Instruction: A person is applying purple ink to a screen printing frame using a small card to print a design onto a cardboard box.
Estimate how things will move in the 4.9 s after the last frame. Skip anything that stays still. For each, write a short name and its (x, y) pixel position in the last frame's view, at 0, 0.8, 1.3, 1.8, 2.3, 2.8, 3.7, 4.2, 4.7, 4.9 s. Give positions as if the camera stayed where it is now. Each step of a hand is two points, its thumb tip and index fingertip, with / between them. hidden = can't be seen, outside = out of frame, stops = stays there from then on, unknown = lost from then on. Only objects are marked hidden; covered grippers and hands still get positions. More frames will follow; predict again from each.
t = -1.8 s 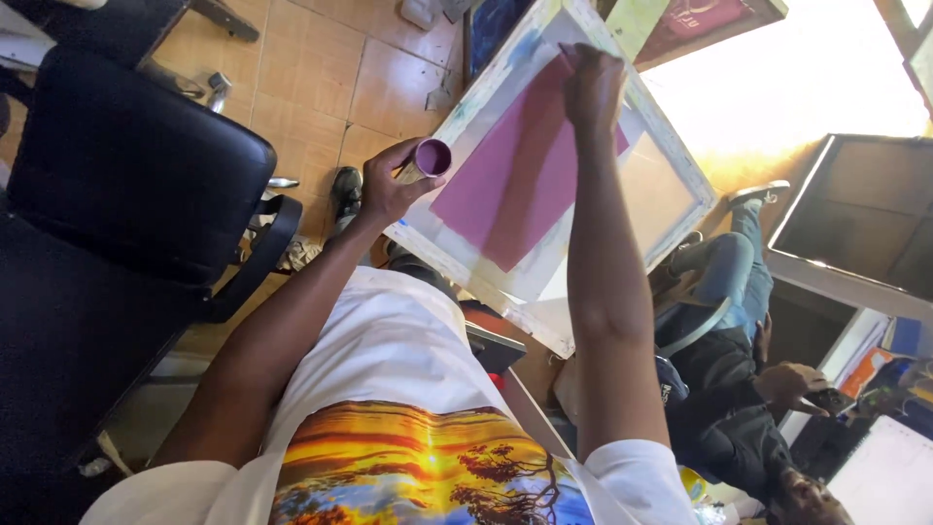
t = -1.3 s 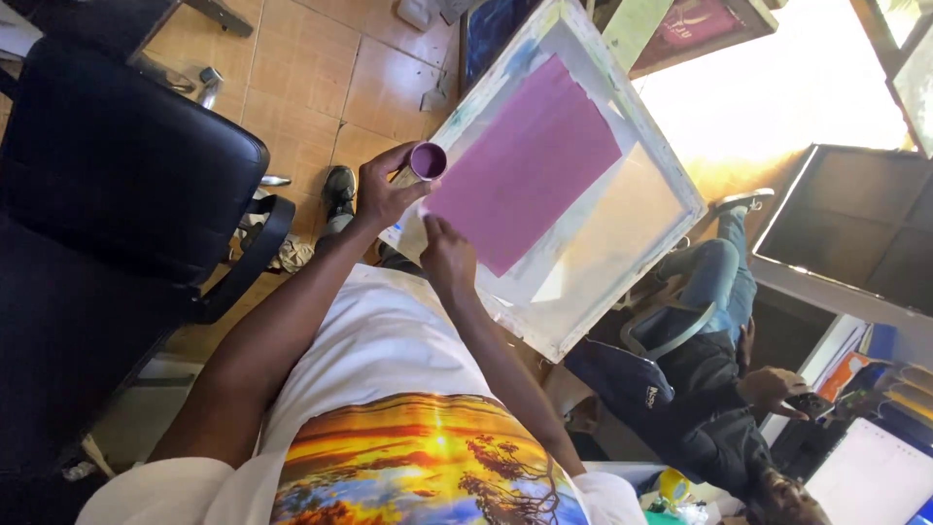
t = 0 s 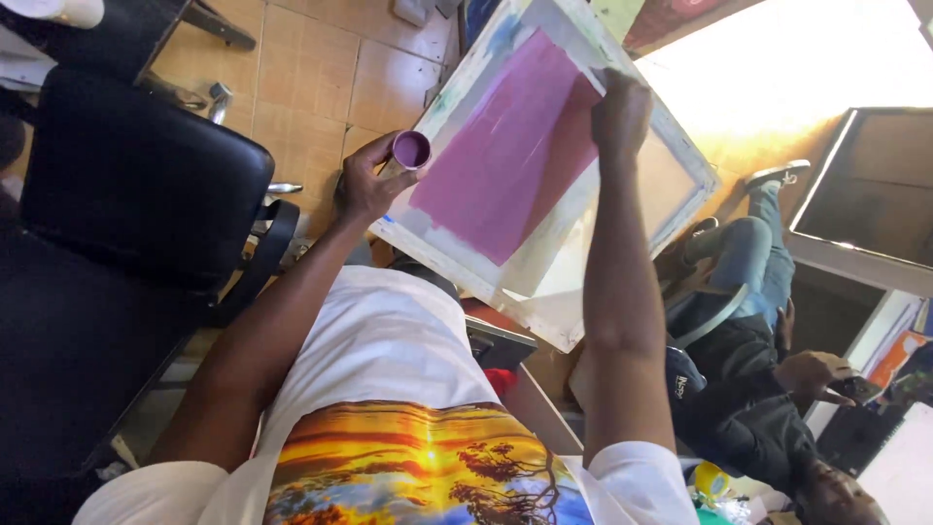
small plastic card: (599, 79) (609, 109) (473, 264) (558, 35) hidden hidden (455, 211) (601, 89) (591, 271) (611, 342)
right hand: (619, 106)/(601, 95) (616, 120)/(600, 109) (486, 281)/(476, 257) (591, 58)/(564, 47) (485, 191)/(494, 183) (505, 124)/(515, 100) (463, 242)/(454, 217) (609, 107)/(605, 82) (582, 276)/(595, 271) (609, 339)/(613, 331)

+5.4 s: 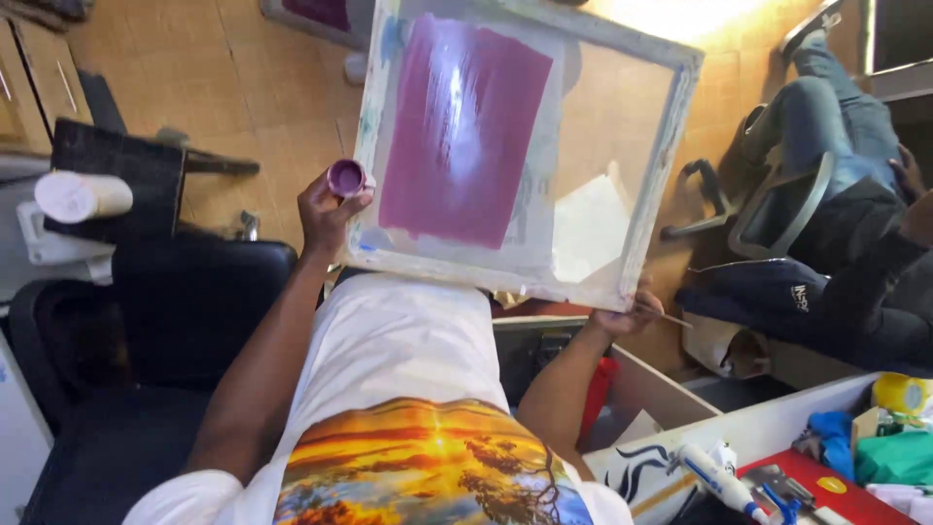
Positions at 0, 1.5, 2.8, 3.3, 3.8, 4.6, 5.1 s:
wooden screen printing frame: (513, 153) (526, 175) hidden hidden outside outside outside
small cup of purple ink: (345, 179) (264, 116) (172, 69) (527, 148) (549, 108) (565, 81) (565, 88)
small plastic card: (668, 316) (919, 283) hidden hidden hidden hidden hidden
left hand: (372, 198)/(353, 177) (318, 175)/(282, 86) (263, 70)/(116, 3) (547, 180)/(532, 125) (565, 124)/(547, 93) (586, 123)/(547, 70) (297, 30)/(181, 99)
right hand: (660, 315)/(667, 307) (912, 298)/outside unknown

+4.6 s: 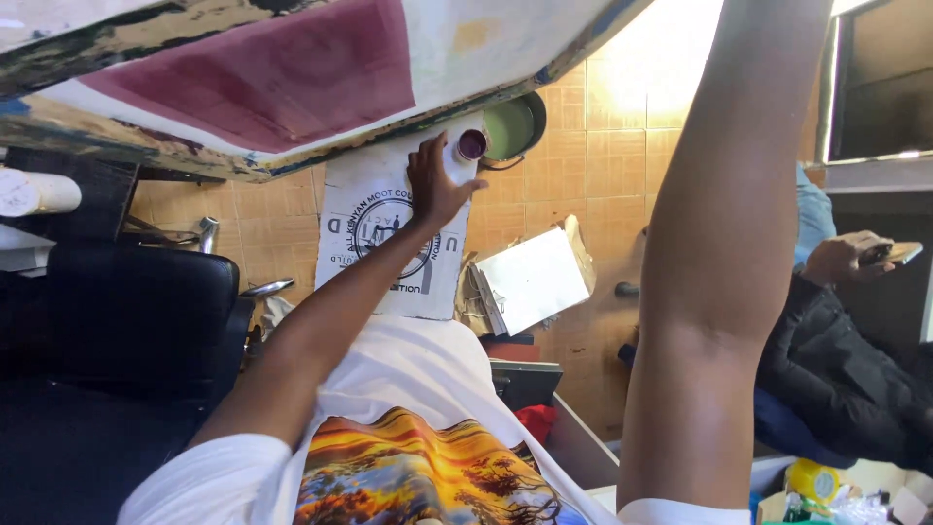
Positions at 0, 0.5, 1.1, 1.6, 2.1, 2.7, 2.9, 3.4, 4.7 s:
wooden screen printing frame: (343, 70) (383, 66) (208, 136) (194, 145) (187, 142) (197, 149) (196, 145) (199, 139) (183, 141)
small plastic card: hidden hidden outside (349, 156) (316, 178) (343, 123) (328, 142) (326, 148) (327, 213)
left hand: (485, 189)/(447, 136) (126, 95)/outside outside outside outside (3, 201)/outside outside (8, 205)/outside (22, 212)/outside

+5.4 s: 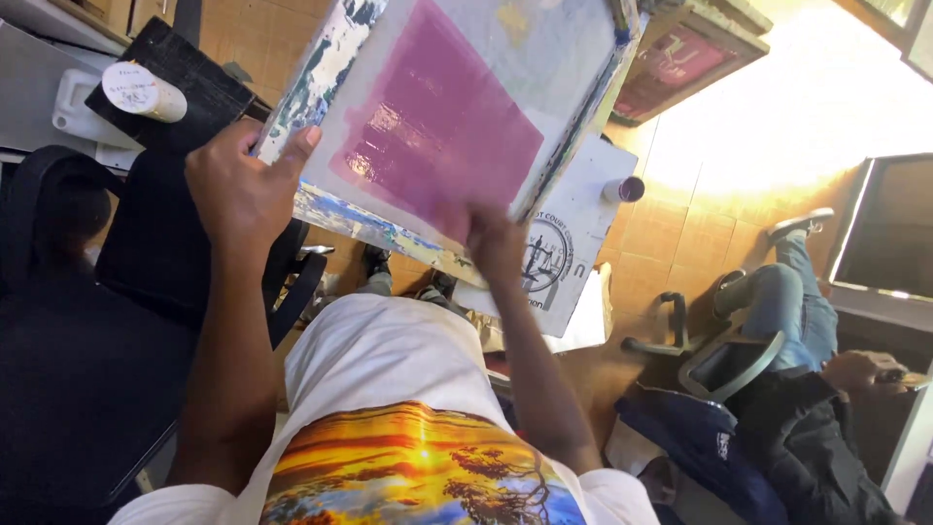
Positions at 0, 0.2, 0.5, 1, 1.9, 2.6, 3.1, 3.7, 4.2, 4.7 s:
small plastic card: (507, 124) (509, 99) (460, 157) (490, 69) (427, 87) (442, 24) (536, 162) (524, 156) (544, 139) (480, 173)
left hand: (312, 132)/(274, 151) (315, 130)/(277, 149) (316, 130)/(280, 155) (326, 133)/(274, 176) (329, 135)/(289, 158) (338, 138)/(296, 162) (320, 136)/(280, 155) (316, 127)/(279, 153) (321, 122)/(267, 166) (313, 121)/(281, 148)
right hand: (474, 217)/(463, 204) (521, 124)/(512, 105) (470, 188)/(460, 170) (507, 103)/(500, 99) (441, 129)/(425, 109) (464, 63)/(448, 63) (539, 181)/(532, 162) (530, 173)/(520, 160) (551, 153)/(541, 145) (478, 229)/(468, 220)

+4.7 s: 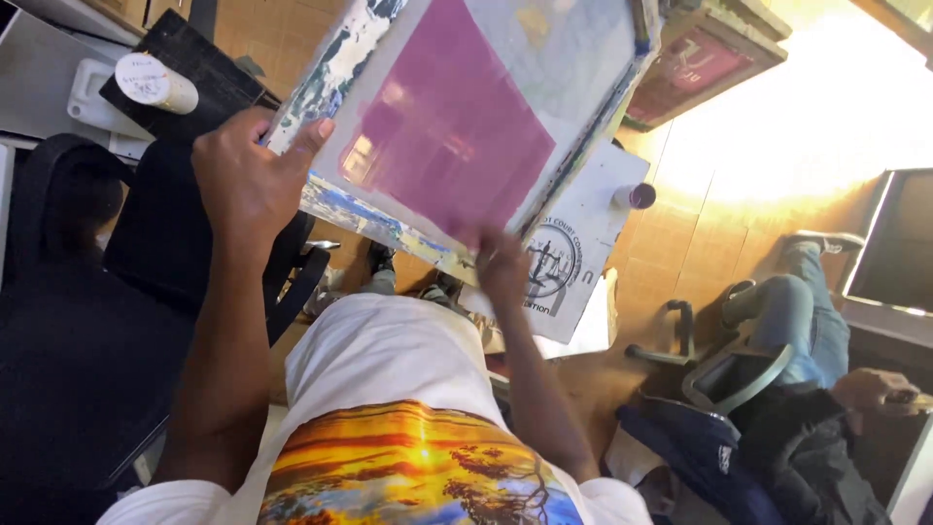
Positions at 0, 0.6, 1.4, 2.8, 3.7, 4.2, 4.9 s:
wooden screen printing frame: (474, 99) (473, 95) (469, 85) (447, 129) (397, 129) (395, 126) (403, 135)
small plastic card: (486, 175) (400, 216) hidden (552, 290) (550, 28) (534, 7) (421, 204)
left hand: (317, 118)/(284, 144) (331, 122)/(289, 135) (316, 52)/(254, 72) (203, 175)/(194, 126) (239, 213)/(172, 168) (250, 214)/(185, 164) (258, 198)/(179, 164)
right hand: (483, 231)/(472, 222) (441, 220)/(429, 199) (496, 201)/(489, 180) (556, 290)/(562, 278) (563, 32)/(552, 27) (550, 2)/(544, 23) (440, 219)/(427, 207)

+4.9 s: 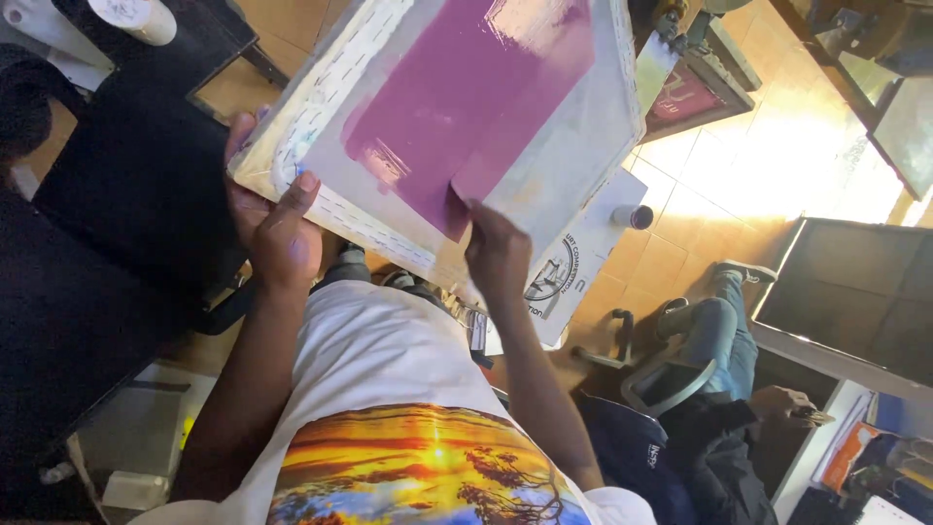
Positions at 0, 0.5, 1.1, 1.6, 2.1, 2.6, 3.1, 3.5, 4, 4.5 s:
wooden screen printing frame: (474, 131) (455, 135) (450, 135) (436, 136) (433, 134) (430, 133) (450, 136) (454, 121) (444, 104) (447, 109)
small plastic card: (461, 198) (679, 218) (659, 239) (650, 235) (639, 245) (650, 241) (666, 204) (611, 64) outside (478, 87)
left hand: (313, 171)/(236, 122) (296, 177)/(232, 122) (265, 179)/(220, 127) (268, 181)/(168, 128) (263, 185)/(159, 131) (249, 185)/(169, 133) (261, 187)/(210, 138) (282, 191)/(220, 141) (296, 190)/(233, 137) (312, 182)/(239, 132)
right hand: (476, 216)/(466, 202) (673, 226)/(673, 228) (664, 241)/(659, 251) (652, 239)/(647, 248) (640, 241)/(634, 243) (650, 247)/(645, 257) (664, 210)/(673, 199) (619, 67)/(614, 72) outside/(577, 0) (498, 109)/(486, 101)

